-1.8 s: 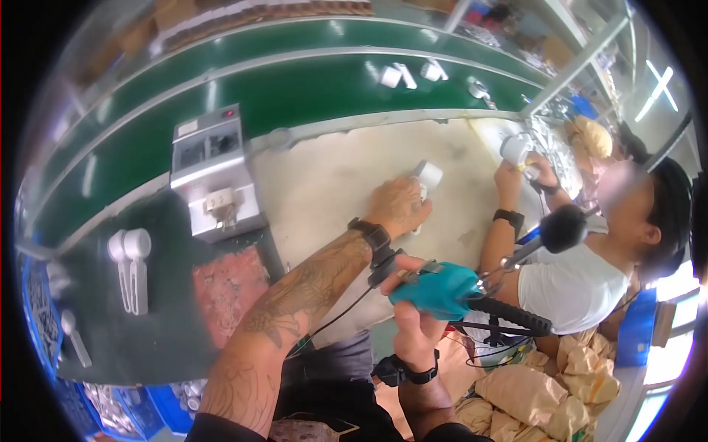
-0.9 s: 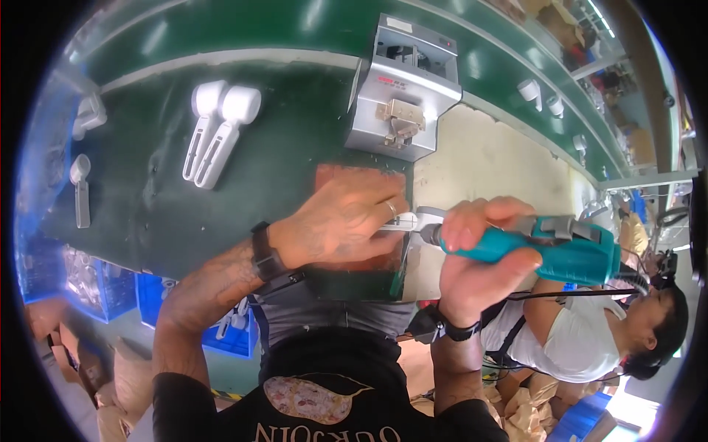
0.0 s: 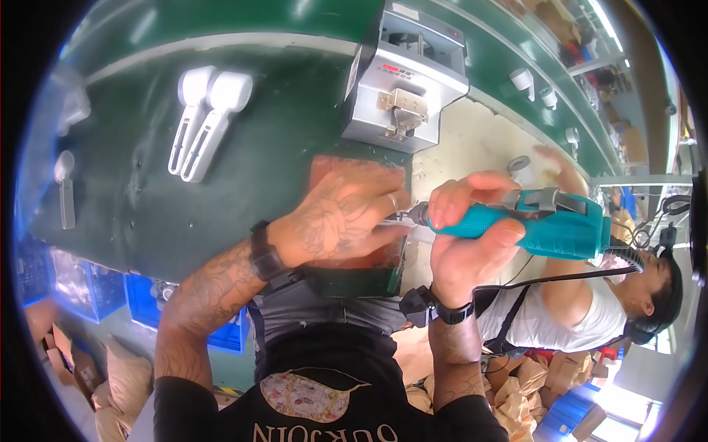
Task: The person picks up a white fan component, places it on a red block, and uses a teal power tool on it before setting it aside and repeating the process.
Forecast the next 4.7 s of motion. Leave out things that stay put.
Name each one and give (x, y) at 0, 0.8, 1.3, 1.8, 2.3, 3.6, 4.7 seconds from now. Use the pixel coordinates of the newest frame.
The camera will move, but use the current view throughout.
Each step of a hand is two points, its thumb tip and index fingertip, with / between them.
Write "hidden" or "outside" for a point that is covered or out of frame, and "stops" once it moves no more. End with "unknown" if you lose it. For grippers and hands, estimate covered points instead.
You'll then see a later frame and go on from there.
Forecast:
teal electric screwdriver: (520, 225) (531, 230) (531, 220) (502, 75) (512, 116) (522, 159) (525, 211)
white handheld fan body: (400, 223) (414, 243) (405, 219) (383, 204) (399, 205) (402, 210) (406, 203)
left hand: (399, 231)/(401, 200) (399, 235)/(398, 207) (399, 231)/(402, 203) (395, 224)/(400, 185) (391, 222)/(398, 184) (395, 223)/(400, 183) (384, 213)/(398, 179)
right hand: (526, 241)/(470, 169) (523, 222)/(487, 175) (533, 235)/(476, 164) (475, 55)/(443, 57) (485, 100)/(446, 94) (500, 132)/(472, 118) (513, 217)/(468, 172)

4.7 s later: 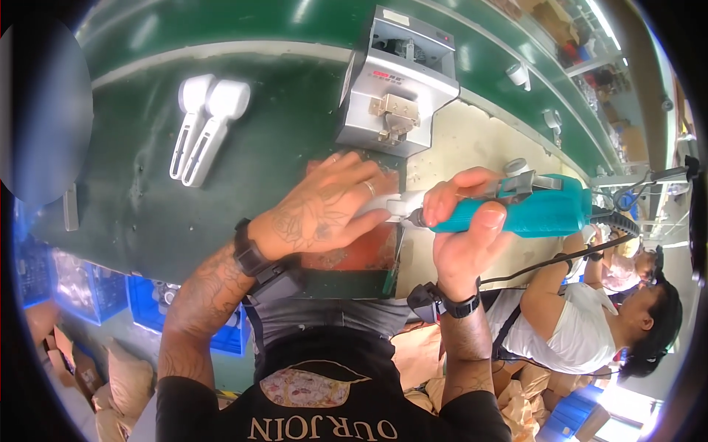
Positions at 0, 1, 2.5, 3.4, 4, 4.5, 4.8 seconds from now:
teal electric screwdriver: (514, 211) (498, 289) (527, 313) (513, 264) (495, 89) (506, 134) (509, 171)
white handheld fan body: (395, 206) (387, 262) (212, 107) stops
white handheld fan body: (517, 172) (517, 172) (503, 168) (410, 221) (392, 204) stops
left hand: (377, 216)/(391, 183) (358, 256)/(373, 235) (504, 180)/(494, 165) (394, 229)/(401, 208) (384, 226)/(392, 190) (384, 224)/(390, 184) (385, 223)/(391, 182)
right hand: (500, 217)/(457, 174) (548, 309)/(508, 260) (511, 333)/(488, 286) (503, 278)/(470, 227) (479, 72)/(442, 68) (479, 123)/(442, 109) (487, 169)/(448, 138)

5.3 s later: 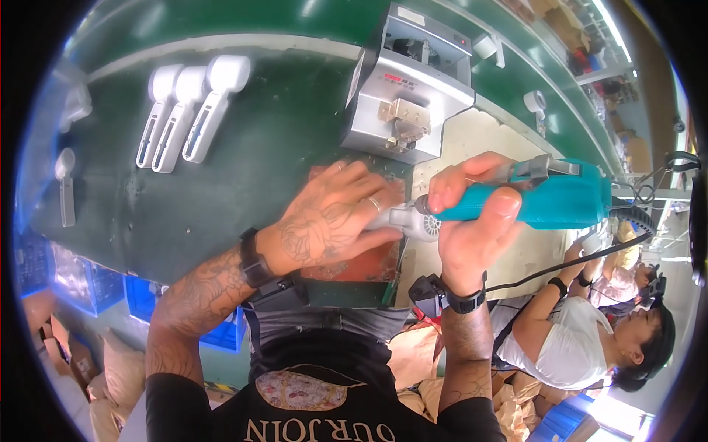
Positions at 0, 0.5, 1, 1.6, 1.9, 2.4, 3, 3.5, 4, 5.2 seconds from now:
teal electric screwdriver: (517, 191) (511, 188) (517, 109) (528, 238) (519, 238) (511, 225) (538, 341) (516, 351) (515, 353) (522, 263)
white handheld fan body: (399, 219) (399, 218) (399, 214) (400, 213) (395, 215) (394, 215) (245, 126) (235, 117) stops
white handheld fan body: hidden hidden hidden hidden hidden (526, 240) (526, 240) (526, 240) (515, 214) (403, 242)
left hand: (389, 235)/(397, 199) (391, 233)/(393, 199) (387, 234)/(394, 195) (381, 224)/(394, 194) (380, 226)/(394, 196) (384, 226)/(397, 199) (241, 165)/(241, 134) (494, 217)/(490, 208) (506, 219)/(497, 199) (401, 252)/(404, 224)

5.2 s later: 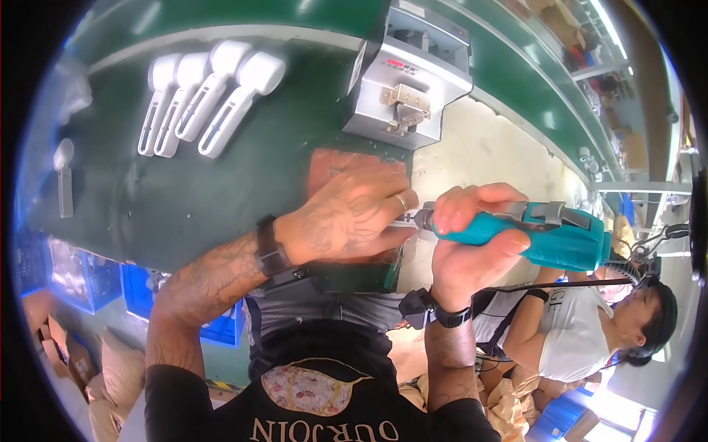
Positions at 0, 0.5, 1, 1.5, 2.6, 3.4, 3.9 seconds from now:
teal electric screwdriver: (525, 234) (506, 230) (554, 222) (501, 81) (508, 162) (502, 90) (522, 198)
white handheld fan body: (407, 221) (400, 222) (405, 211) (395, 199) hidden (394, 197) (397, 195)
left hand: (404, 234)/(406, 206) (405, 230)/(407, 203) (393, 217)/(395, 190) (392, 217)/(397, 179) unknown
right hand: (530, 252)/(480, 183) (479, 248)/(450, 177) (574, 248)/(512, 160) (474, 60)/(444, 64) (479, 155)/(448, 150) (471, 69)/(440, 73) (508, 193)/(469, 163)

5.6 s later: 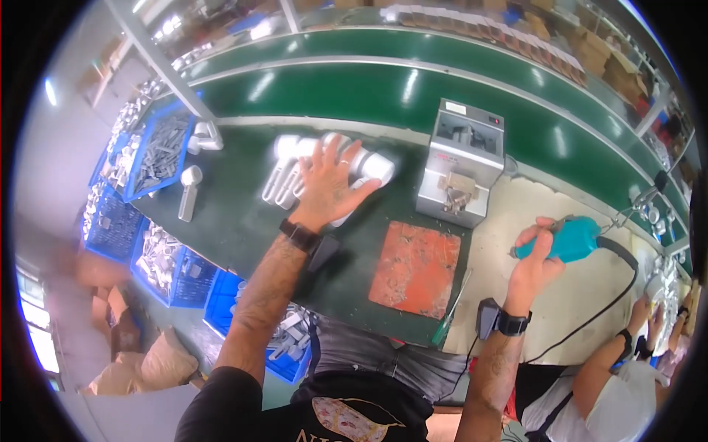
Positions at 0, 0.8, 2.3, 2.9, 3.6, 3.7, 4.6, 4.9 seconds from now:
teal electric screwdriver: (562, 241) (530, 224) (489, 219) (489, 219) (505, 222) (518, 263) (574, 339) (583, 276)
white handheld fan body: (312, 171) (284, 154) stops
white handheld fan body: (337, 172) (296, 166) stops
white handheld fan body: (361, 185) (319, 175) stops
white handheld fan body: hidden hidden (564, 269) (564, 269) (564, 269) (564, 269) (522, 285) (459, 269)
white handheld fan body: (278, 168) (241, 168) stops
white handheld fan body: (294, 173) (263, 162) stops
left hand: (374, 186)/(355, 143) (370, 245)/(366, 210) (345, 244)/(348, 214) (368, 241)/(364, 213) (394, 235)/(391, 222) (438, 241)/(434, 234) (512, 291)/(511, 276) (447, 272)/(452, 255)
right hand: (547, 229)/(540, 220) (501, 229)/(520, 212) (427, 387)/(421, 391) (446, 399)/(451, 377) (474, 247)/(495, 223) (483, 276)/(504, 246) (554, 337)/(548, 325) (585, 280)/(551, 249)

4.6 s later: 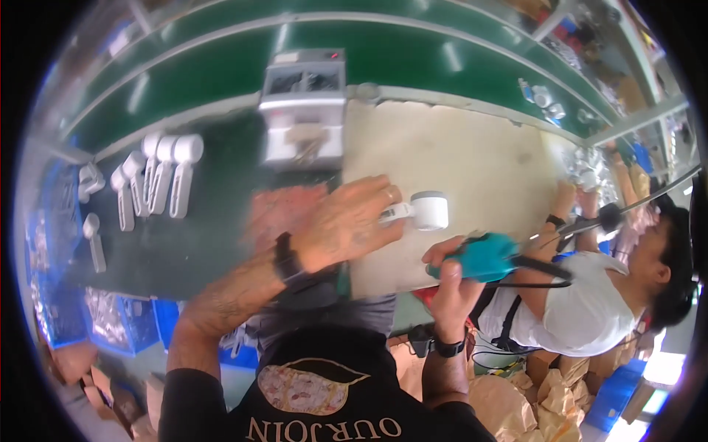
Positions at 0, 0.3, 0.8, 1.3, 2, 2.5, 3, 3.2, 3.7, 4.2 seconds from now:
teal electric screwdriver: (478, 259) (446, 201) (324, 90) (352, 145) (342, 151) (332, 94) (358, 152) (354, 174) (346, 182) (371, 172)
white handheld fan body: (407, 211) (332, 215) (323, 210) (324, 212) (322, 211) (321, 211) (322, 210) (321, 208) (317, 211) (317, 221)
left hand: (397, 220)/(393, 205) (321, 223)/(321, 205) (321, 229)/(318, 195) (321, 225)/(318, 194) (320, 225)/(317, 192) (318, 224)/(317, 197) (314, 219)/(317, 194) (314, 221)/(317, 191) (313, 222)/(315, 193) (313, 235)/(316, 207)
right hand: (452, 261)/(447, 246) (450, 206)/(410, 174) (304, 93)/(304, 98) (326, 148)/(329, 140) (319, 159)/(324, 163) (309, 93)/(309, 99) (329, 153)/(328, 145) (329, 184)/(334, 166) (318, 196)/(327, 184) (359, 178)/(352, 172)

